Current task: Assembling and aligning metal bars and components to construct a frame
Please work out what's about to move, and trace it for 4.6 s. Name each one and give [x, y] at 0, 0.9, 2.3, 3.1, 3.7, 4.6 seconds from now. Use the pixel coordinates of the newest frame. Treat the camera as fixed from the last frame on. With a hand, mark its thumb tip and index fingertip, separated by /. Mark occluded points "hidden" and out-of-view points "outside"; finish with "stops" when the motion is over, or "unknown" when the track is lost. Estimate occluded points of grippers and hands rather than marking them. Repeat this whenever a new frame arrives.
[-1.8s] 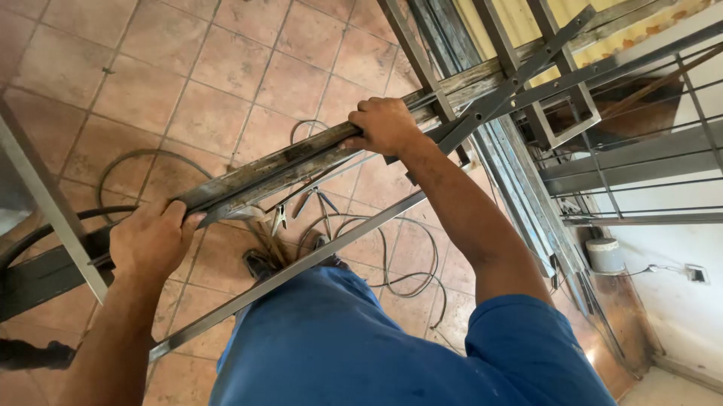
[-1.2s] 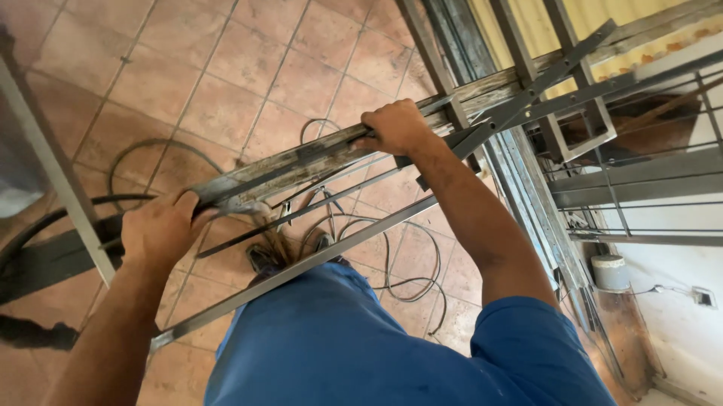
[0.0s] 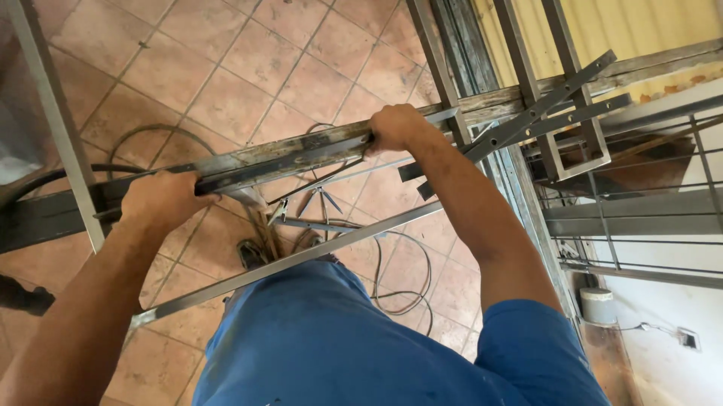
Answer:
dark flat steel bar with holes: [282, 165] [280, 159] [269, 158] outside outside outside
left hand: [219, 198]/[190, 200] [430, 133]/[424, 120] [429, 168]/[447, 87] outside outside outside
right hand: [368, 158]/[379, 139] [462, 108]/[477, 108] [334, 133]/[339, 120] outside outside outside

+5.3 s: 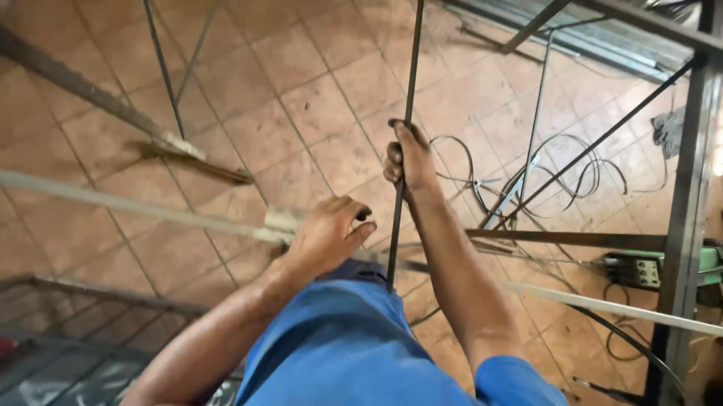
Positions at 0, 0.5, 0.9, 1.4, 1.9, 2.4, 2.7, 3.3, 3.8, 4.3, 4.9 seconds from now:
dark flat steel bar with holes: [409, 107] [399, 94] [399, 97] [392, 126] [384, 139] [381, 141] [381, 140] [379, 139] [381, 134] [387, 105] [399, 73]
left hand: [373, 226]/[369, 212] [360, 229]/[354, 219] [360, 228]/[353, 220] [345, 233]/[350, 229] [359, 263]/[344, 239] [362, 244]/[346, 241] [360, 233]/[351, 228] [359, 236]/[348, 235] [359, 236]/[348, 231] [365, 247]/[341, 233] [365, 241]/[344, 236]
right hand: [398, 123]/[391, 122] [384, 116]/[382, 114] [387, 109]/[383, 107] [386, 104]/[378, 104] [383, 104]/[380, 115] [380, 108]/[384, 127] [380, 109]/[382, 132] [377, 109]/[378, 133] [374, 105]/[375, 117] [375, 110]/[374, 116] outside

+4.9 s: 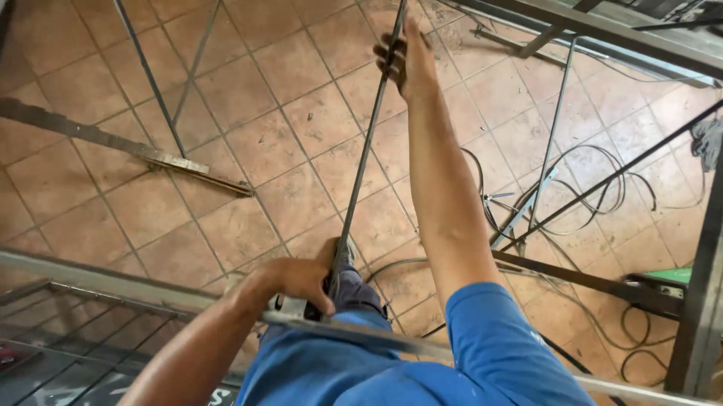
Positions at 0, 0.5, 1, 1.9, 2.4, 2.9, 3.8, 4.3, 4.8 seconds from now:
dark flat steel bar with holes: [372, 130] [376, 117] [378, 122] [379, 112] [379, 118] [376, 120] [376, 123] [343, 206] [343, 206]
left hand: [333, 314]/[315, 300] [336, 300]/[323, 282] [334, 308]/[338, 283] [333, 310]/[327, 284] [334, 308]/[333, 284] [336, 308]/[339, 283] [334, 312]/[326, 283] [284, 277]/[288, 264] outside
right hand: [410, 18]/[389, 33] outside outside outside outside outside outside [433, 279]/[441, 253] outside

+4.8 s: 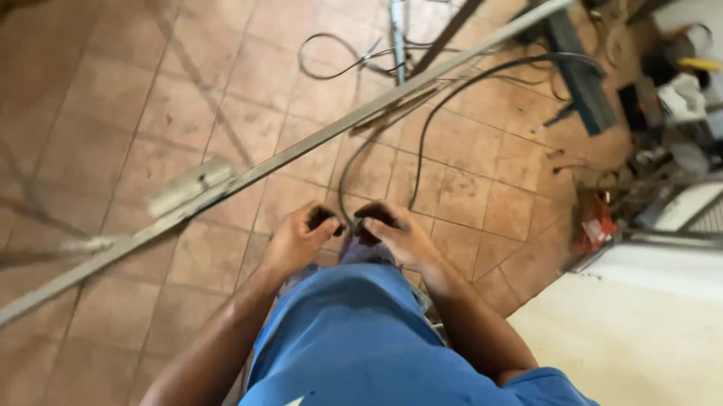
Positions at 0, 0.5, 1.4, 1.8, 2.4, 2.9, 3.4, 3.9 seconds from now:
left hand: [339, 220]/[338, 219] [534, 224]/[531, 224] outside outside outside outside outside outside
right hand: [361, 222]/[355, 214] [536, 237]/[524, 229] outside outside outside outside outside outside

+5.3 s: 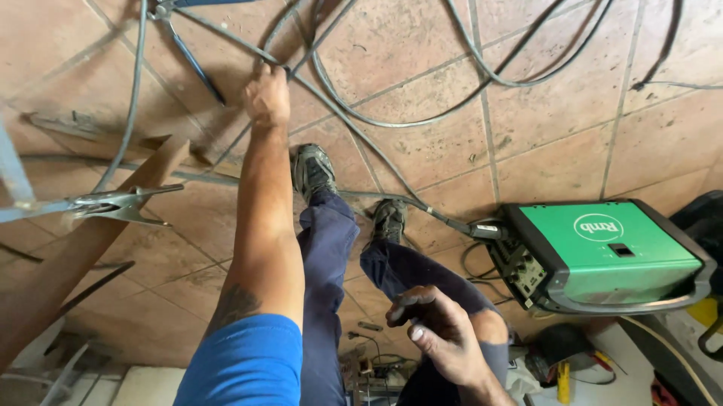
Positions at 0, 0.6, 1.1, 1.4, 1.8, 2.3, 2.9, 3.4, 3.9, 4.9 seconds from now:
dark flat steel bar with holes: [316, 39] outside hidden hidden hidden hidden hidden hidden hidden hidden
left hand: [281, 82]/[279, 75] outside unknown
right hand: [414, 334]/[401, 308] outside unknown

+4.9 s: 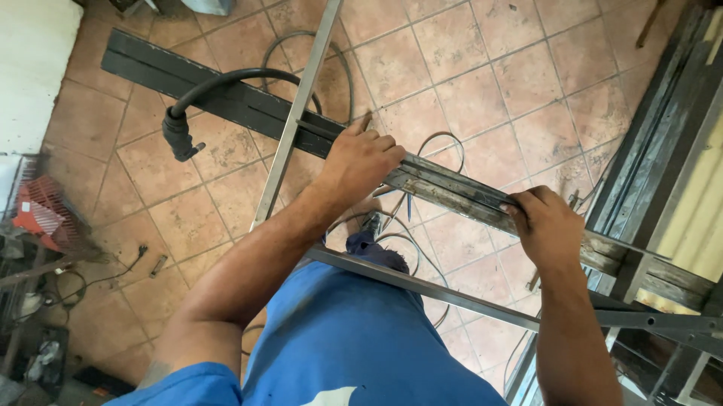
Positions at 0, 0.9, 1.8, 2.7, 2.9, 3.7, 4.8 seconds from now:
dark flat steel bar with holes: [469, 186] [457, 187] [454, 186] [459, 180] [457, 179] [458, 182] [585, 295]
left hand: [398, 162]/[395, 157] [401, 173]/[405, 154] [404, 163]/[398, 159] [404, 163]/[392, 155] [401, 162]/[392, 158] [396, 174]/[397, 151] [538, 398]/[541, 388]
right hand: [507, 206]/[512, 197] [494, 205]/[508, 203] [494, 208]/[510, 199] [495, 205]/[509, 198] [495, 208]/[509, 198] [495, 212]/[518, 192] outside

